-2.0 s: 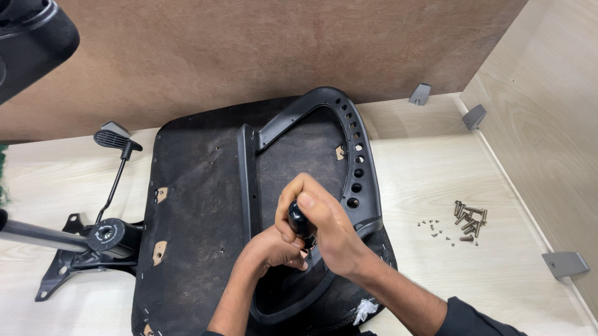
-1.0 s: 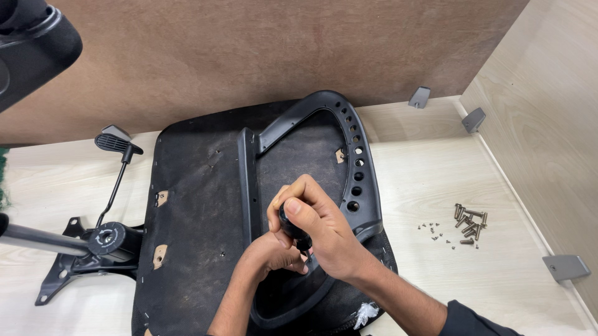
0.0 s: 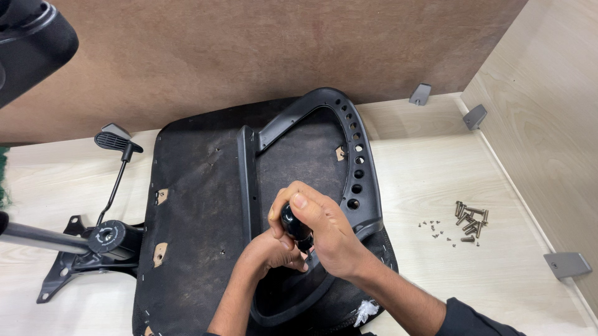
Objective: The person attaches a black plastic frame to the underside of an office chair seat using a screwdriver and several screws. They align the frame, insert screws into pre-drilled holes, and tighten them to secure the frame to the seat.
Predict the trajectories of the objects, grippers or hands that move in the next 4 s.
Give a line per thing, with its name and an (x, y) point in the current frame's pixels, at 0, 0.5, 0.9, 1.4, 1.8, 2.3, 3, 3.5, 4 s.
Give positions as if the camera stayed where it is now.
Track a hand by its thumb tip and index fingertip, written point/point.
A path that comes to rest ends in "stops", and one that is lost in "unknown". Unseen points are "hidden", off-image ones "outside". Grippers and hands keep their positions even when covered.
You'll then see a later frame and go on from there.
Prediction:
right hand: (298, 197)/(278, 220) (295, 198)/(295, 202) (303, 193)/(284, 210) (299, 197)/(286, 211) (295, 204)/(289, 205) (306, 192)/(282, 214) (303, 189)/(288, 205) (308, 194)/(286, 205) (303, 191)/(281, 212)

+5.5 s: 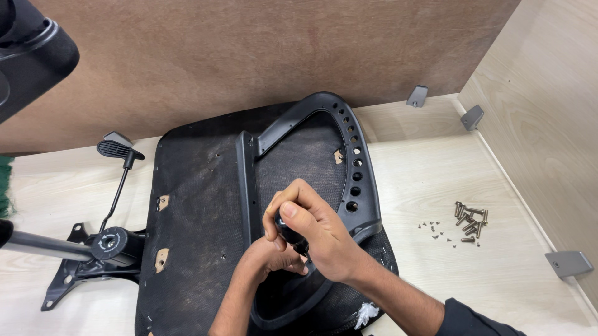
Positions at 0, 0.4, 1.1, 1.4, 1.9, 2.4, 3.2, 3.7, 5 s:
black-handled screwdriver: (293, 235) (297, 225) (296, 228) (296, 230) (294, 230) (302, 226) (318, 211) (325, 206) (324, 214)
right hand: (289, 205)/(278, 217) (291, 206)/(287, 205) (297, 205)/(280, 211) (286, 207)/(288, 207) (292, 210)/(277, 217) (299, 196)/(296, 200) (326, 168)/(320, 180) (338, 162)/(330, 171) (329, 174)/(324, 186)

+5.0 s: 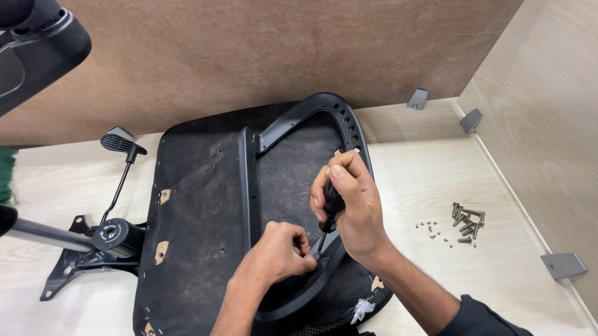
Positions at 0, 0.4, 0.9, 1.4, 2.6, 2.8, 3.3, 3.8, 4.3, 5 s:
black-handled screwdriver: (331, 207) (326, 205) (324, 209) (333, 222) (361, 225) (361, 224) (376, 221) (465, 232) (459, 250) (455, 250)
left hand: (309, 262)/(303, 258) (310, 259)/(300, 262) (309, 258)/(304, 257) (314, 257)/(308, 242) (300, 232)/(307, 239) (300, 230)/(308, 240) (314, 219)/(311, 232) (320, 225)/(315, 236) stops
right hand: (337, 168)/(331, 179) (298, 199)/(309, 204) (294, 206)/(303, 211) (285, 239)/(286, 230) (317, 241)/(317, 232) (313, 241)/(315, 232) (337, 226)/(333, 216) (432, 214)/(431, 209) (426, 238)/(426, 230) (427, 239)/(428, 236)

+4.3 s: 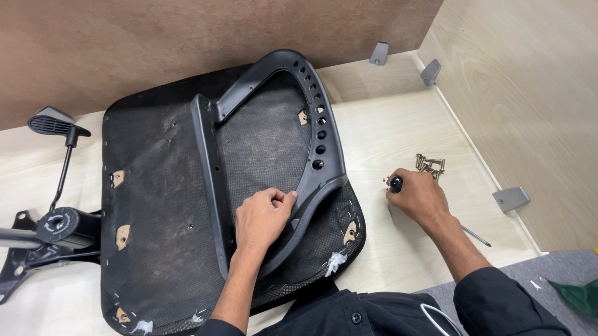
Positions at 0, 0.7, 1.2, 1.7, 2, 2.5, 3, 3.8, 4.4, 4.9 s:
black-handled screwdriver: (422, 201) (419, 202) (399, 176) (357, 176) (352, 169) (328, 152) (315, 141) (330, 148) (337, 136) (340, 142)
black plastic armrest frame with holes: (324, 147) (323, 148) (325, 147) (322, 149) (309, 144) (291, 123) (269, 117) stops
left hand: (293, 194)/(286, 204) (292, 196)/(285, 208) (292, 196)/(287, 207) (292, 198)/(284, 207) (291, 196)/(285, 209) (296, 209)/(290, 207) (298, 240)/(289, 210) (305, 221)/(302, 205) (311, 218)/(303, 206) (312, 213)/(307, 207)
right hand: (392, 194)/(392, 186) (393, 195)/(394, 192) (368, 175)/(382, 181) (322, 188)/(349, 192) (317, 180)/(333, 169) (310, 168)/(324, 137) (303, 154)/(312, 123) (304, 152)/(311, 134) (298, 116)/(298, 116) (320, 108)/(322, 112)

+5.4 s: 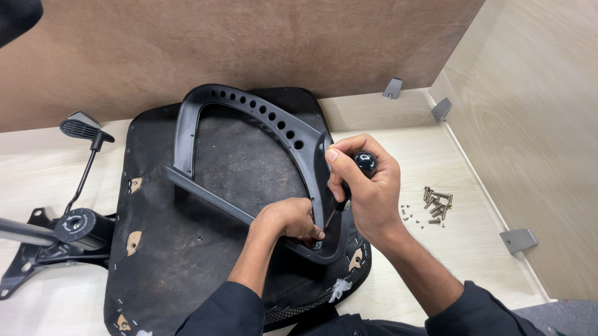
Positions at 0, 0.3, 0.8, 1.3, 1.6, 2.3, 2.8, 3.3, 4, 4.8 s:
black-handled screwdriver: (353, 180) (348, 185) (349, 193) (354, 197) (350, 204) (330, 190) (338, 172) (312, 186) (316, 189) (314, 228)
left hand: (320, 239)/(308, 238) (317, 241)/(312, 237) (317, 239)/(315, 232) (318, 235)/(317, 230) (316, 235)/(319, 229) (318, 217)/(315, 230) (320, 215)/(318, 227) (316, 219)/(319, 226) (314, 235)/(314, 228) (317, 218)/(316, 220)
right hand: (334, 154)/(333, 158) (328, 163)/(328, 166) (329, 170)/(328, 178) (339, 176)/(338, 188) (360, 176)/(344, 193) (342, 159)/(319, 176) (347, 138)/(321, 155) (310, 150)/(288, 169) (311, 152)/(295, 178) (296, 209)/(307, 211)

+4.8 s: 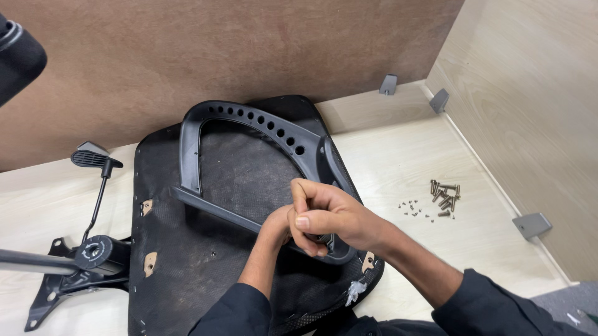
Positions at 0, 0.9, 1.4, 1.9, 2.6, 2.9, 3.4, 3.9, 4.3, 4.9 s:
black-handled screwdriver: (318, 233) (336, 223) (319, 233) (320, 226) (321, 242) (319, 237) (340, 224) (335, 229) (329, 219) (327, 224)
left hand: (323, 223)/(322, 225) (321, 236)/(321, 235) (331, 255)/(333, 246) (330, 246)/(329, 238) (320, 235)/(318, 229) (316, 236)/(314, 229) (320, 237)/(319, 232) (325, 236)/(322, 235) (331, 244)/(329, 241) (332, 241)/(332, 240)
right hand: (298, 217)/(309, 217) (331, 210)/(329, 213) (307, 229)/(311, 233) (316, 201)/(306, 230) (312, 246)/(314, 247) (313, 226)/(313, 245) (337, 217)/(335, 222) (331, 216)/(328, 223) (319, 215)/(320, 214) (323, 204)/(315, 227)

